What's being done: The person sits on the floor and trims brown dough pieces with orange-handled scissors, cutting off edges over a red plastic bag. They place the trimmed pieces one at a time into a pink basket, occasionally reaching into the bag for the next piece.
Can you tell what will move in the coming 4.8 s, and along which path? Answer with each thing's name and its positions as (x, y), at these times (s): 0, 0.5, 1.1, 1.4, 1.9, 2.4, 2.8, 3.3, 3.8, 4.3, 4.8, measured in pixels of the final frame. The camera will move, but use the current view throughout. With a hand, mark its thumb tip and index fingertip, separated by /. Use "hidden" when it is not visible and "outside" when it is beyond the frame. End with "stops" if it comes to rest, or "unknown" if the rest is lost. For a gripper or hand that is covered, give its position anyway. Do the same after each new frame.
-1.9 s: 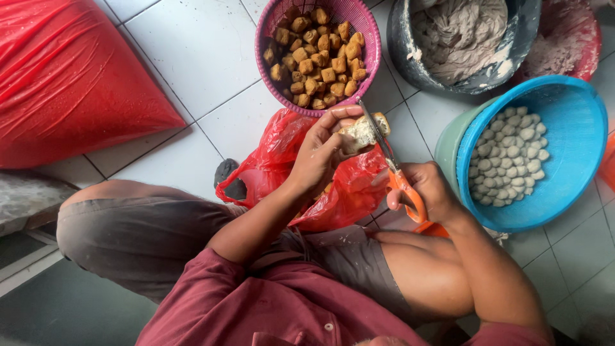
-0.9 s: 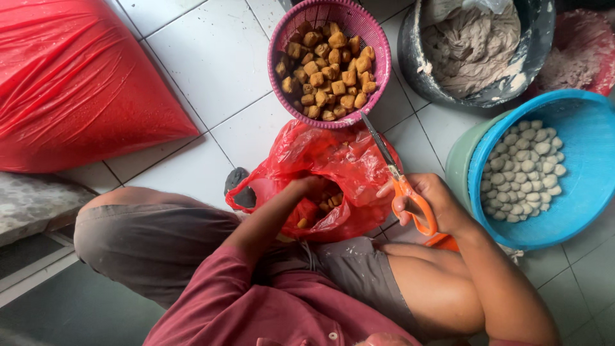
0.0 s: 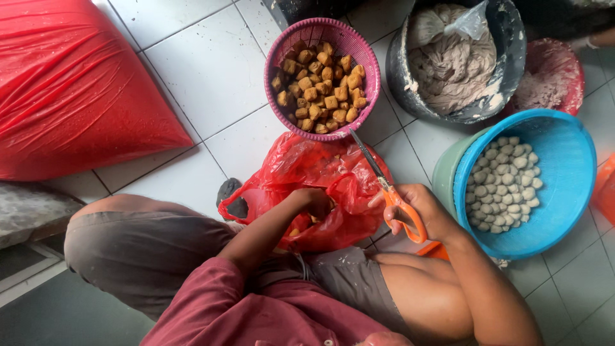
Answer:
orange-handled scissors: (385, 185) (405, 174) (394, 199) (393, 198) (388, 201) (393, 187) (402, 178) (403, 182) (387, 204) (407, 175) (422, 166)
brown dough piece: hidden (387, 177) (349, 130) (355, 139) (351, 134) (362, 141) hidden hidden hidden hidden hidden
brown dough piece: hidden hidden hidden hidden hidden hidden (359, 163) (354, 145) (345, 147) (322, 94) hidden
brown dough piece: hidden hidden hidden hidden hidden hidden hidden hidden hidden (372, 166) (392, 179)
left hand: (322, 221)/(323, 218) (380, 183)/(393, 170) (341, 136)/(348, 141) (347, 142)/(351, 146) (347, 144)/(351, 146) (356, 148)/(355, 150) (369, 151)/(379, 145) (339, 133)/(369, 139) (337, 144)/(364, 150) (367, 140)/(380, 129) (387, 181)/(401, 164)
right hand: (388, 210)/(375, 206) (388, 190)/(388, 185) (422, 230)/(372, 218) (420, 225)/(371, 215) (415, 232)/(366, 220) (398, 207)/(392, 211) (387, 202)/(391, 194) (401, 206)/(389, 204) (413, 233)/(372, 223) (392, 197)/(394, 195) (401, 186)/(402, 188)

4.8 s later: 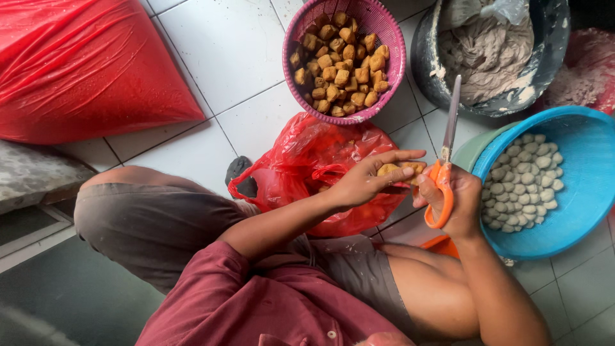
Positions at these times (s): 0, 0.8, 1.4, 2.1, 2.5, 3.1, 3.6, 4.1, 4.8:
orange-handled scissors: (445, 159) (406, 192) (412, 168) (402, 191) (405, 197) (424, 182) (420, 184) (416, 185) (429, 197)
brown dough piece: (411, 170) (376, 127) hidden hidden hidden hidden hidden hidden hidden
brown dough piece: (388, 171) (347, 136) (375, 156) (358, 107) (381, 145) (346, 71) hidden hidden hidden
left hand: (407, 172)/(422, 155) (372, 135)/(377, 127) (390, 141)/(398, 119) (351, 109)/(360, 106) (379, 144)/(388, 142) (371, 114)/(353, 76) (342, 190)/(345, 167) (336, 174)/(340, 162) (346, 198)/(342, 196)
right hand: (421, 179)/(421, 180) (425, 224)/(387, 211) (394, 194)/(397, 187) (425, 224)/(384, 211) (427, 233)/(385, 217) (422, 208)/(411, 204) (424, 206)/(409, 204) (416, 214)/(405, 207) (425, 225)/(412, 214)

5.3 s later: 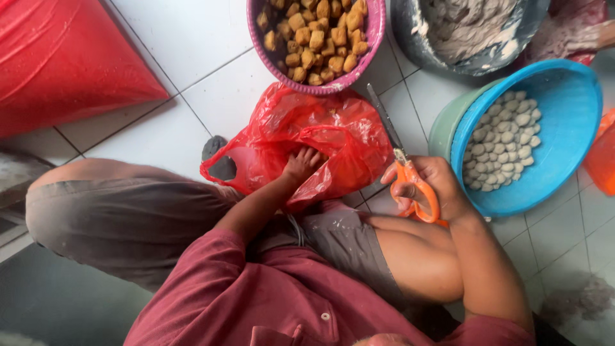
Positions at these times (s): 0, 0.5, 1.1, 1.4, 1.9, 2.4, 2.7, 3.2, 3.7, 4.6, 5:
orange-handled scissors: (401, 159) (394, 153) (396, 151) (396, 150) (403, 149) (396, 162) (396, 167) (396, 176) (410, 141) (391, 161) (390, 166)
brown dough piece: hidden hidden hidden hidden (339, 90) (360, 89) (346, 80) (366, 126) (330, 28) hidden hidden
brown dough piece: hidden hidden hidden hidden hidden hidden hidden hidden (370, 135) (338, 67) (364, 105)
left hand: (321, 163)/(327, 144) (313, 171)/(307, 161) (311, 166)/(314, 157) (317, 150)/(323, 144) (332, 96)/(345, 88) (350, 96)/(352, 100) (337, 85)/(340, 91) (365, 135)/(361, 135) (382, 110)/(392, 91) (327, 72)/(343, 59) (360, 109)/(371, 97)
right hand: (396, 189)/(390, 183) (389, 185)/(385, 178) (391, 182)/(386, 176) (392, 179)/(386, 174) (401, 176)/(390, 171) (418, 192)/(378, 183) (422, 198)/(377, 189) (398, 201)/(376, 194) (389, 169)/(392, 159) (410, 196)/(373, 182) (409, 200)/(368, 184)

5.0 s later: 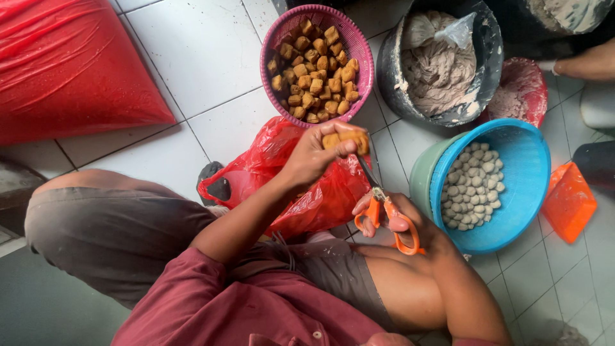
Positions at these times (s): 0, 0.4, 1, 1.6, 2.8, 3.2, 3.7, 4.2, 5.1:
orange-handled scissors: (379, 194) (382, 187) (390, 163) (388, 184) (375, 184) (361, 183) (358, 189) (355, 191) (388, 159)
brown dough piece: (357, 141) (365, 152) hidden hidden hidden hidden hidden hidden hidden
brown dough piece: (332, 142) (344, 153) (340, 132) (337, 109) hidden hidden hidden hidden hidden
left hand: (354, 143)/(362, 135) (365, 157)/(367, 153) (366, 159)/(376, 133) (327, 108)/(337, 98) (339, 110)/(323, 66) (306, 195)/(319, 184) (304, 182)/(313, 163) (297, 185)/(306, 176) (354, 169)/(356, 158)
right hand: (397, 223)/(357, 212) (380, 208)/(370, 209) (372, 182)/(374, 181) (411, 212)/(364, 201) (378, 197)/(367, 205) (357, 209)/(353, 206) (353, 215)/(349, 209) (355, 210)/(347, 210) (369, 179)/(372, 177)

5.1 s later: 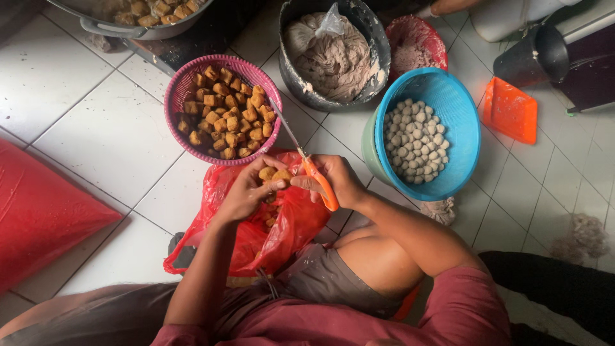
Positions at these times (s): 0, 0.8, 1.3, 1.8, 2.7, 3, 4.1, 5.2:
orange-handled scissors: (305, 159) (297, 188) (308, 189) (316, 158) (329, 150) (316, 183) (312, 180) (321, 168)
brown dough piece: (282, 177) (249, 157) (244, 142) (292, 151) hidden hidden hidden hidden
brown dough piece: (267, 174) (246, 165) (229, 158) (277, 162) (286, 148) (249, 136) hidden hidden
brown dough piece: hidden (248, 192) (246, 184) (287, 183) (271, 160) (235, 153) (242, 135) (244, 121)
left hand: (282, 181)/(282, 171) (242, 157)/(253, 158) (238, 145)/(249, 141) (285, 150)/(293, 148) (282, 151)/(289, 148) (246, 143)/(253, 137) (241, 142)/(244, 135) (252, 125)/(221, 109)
right hand: (297, 183)/(301, 180) (316, 214)/(294, 213) (331, 207)/(303, 214) (317, 182)/(319, 186) (325, 177)/(320, 175) (344, 196)/(312, 209) (327, 197)/(311, 205) (331, 189)/(324, 194)

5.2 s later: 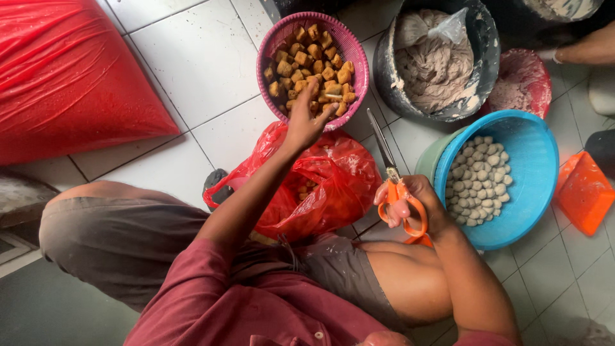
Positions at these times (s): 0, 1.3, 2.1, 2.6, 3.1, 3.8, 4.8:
orange-handled scissors: (393, 176) (366, 193) (377, 186) (379, 187) (382, 168) (375, 179) (385, 170)
brown dough piece: hidden hidden hidden (334, 115) (351, 138) hidden hidden
brown dough piece: hidden hidden hidden hidden (336, 149) (329, 105) (344, 129)
left hand: (337, 104)/(315, 76) (307, 206)/(320, 189) (296, 187)/(302, 183) (328, 112)/(342, 117) (348, 138)/(357, 139) (320, 110)/(326, 89) (344, 129)/(343, 117)
right hand: (394, 200)/(383, 201) (367, 220)/(361, 215) (379, 214)/(369, 207) (397, 209)/(357, 206) (383, 186)/(372, 193) (388, 205)/(357, 199) (387, 193)/(382, 199)

